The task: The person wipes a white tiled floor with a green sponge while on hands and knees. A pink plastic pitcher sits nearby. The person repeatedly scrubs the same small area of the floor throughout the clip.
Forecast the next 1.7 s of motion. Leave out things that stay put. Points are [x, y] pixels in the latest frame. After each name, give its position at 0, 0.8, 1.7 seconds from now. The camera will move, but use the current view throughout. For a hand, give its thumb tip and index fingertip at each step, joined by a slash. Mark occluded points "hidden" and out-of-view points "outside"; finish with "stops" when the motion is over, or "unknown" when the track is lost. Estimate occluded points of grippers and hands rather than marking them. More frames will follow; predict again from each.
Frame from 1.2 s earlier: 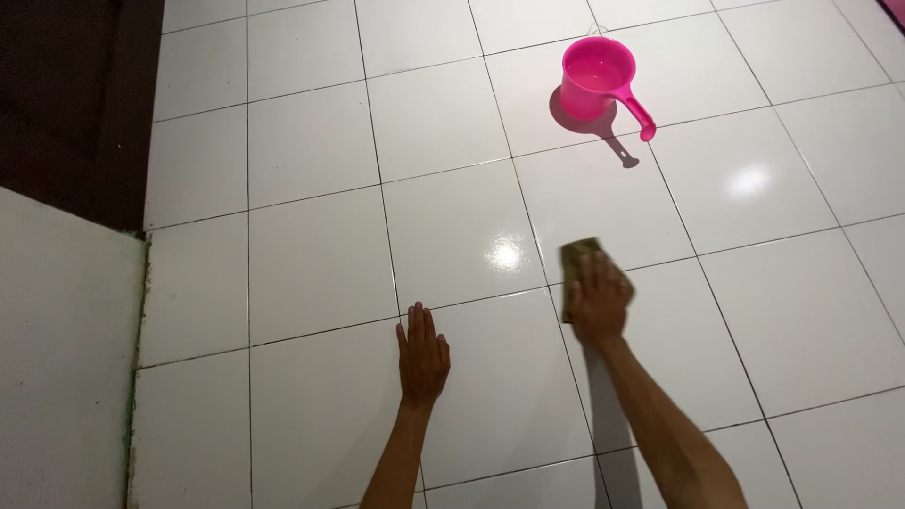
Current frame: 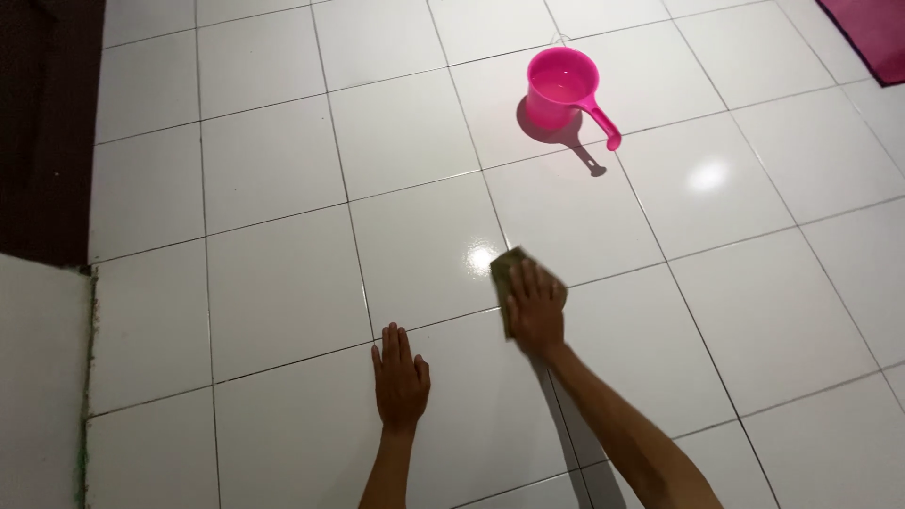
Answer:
green sponge cloth: [522, 287] [526, 268] [511, 271]
right hand: [510, 298]/[514, 266] [515, 276]/[518, 247] [500, 280]/[500, 250]

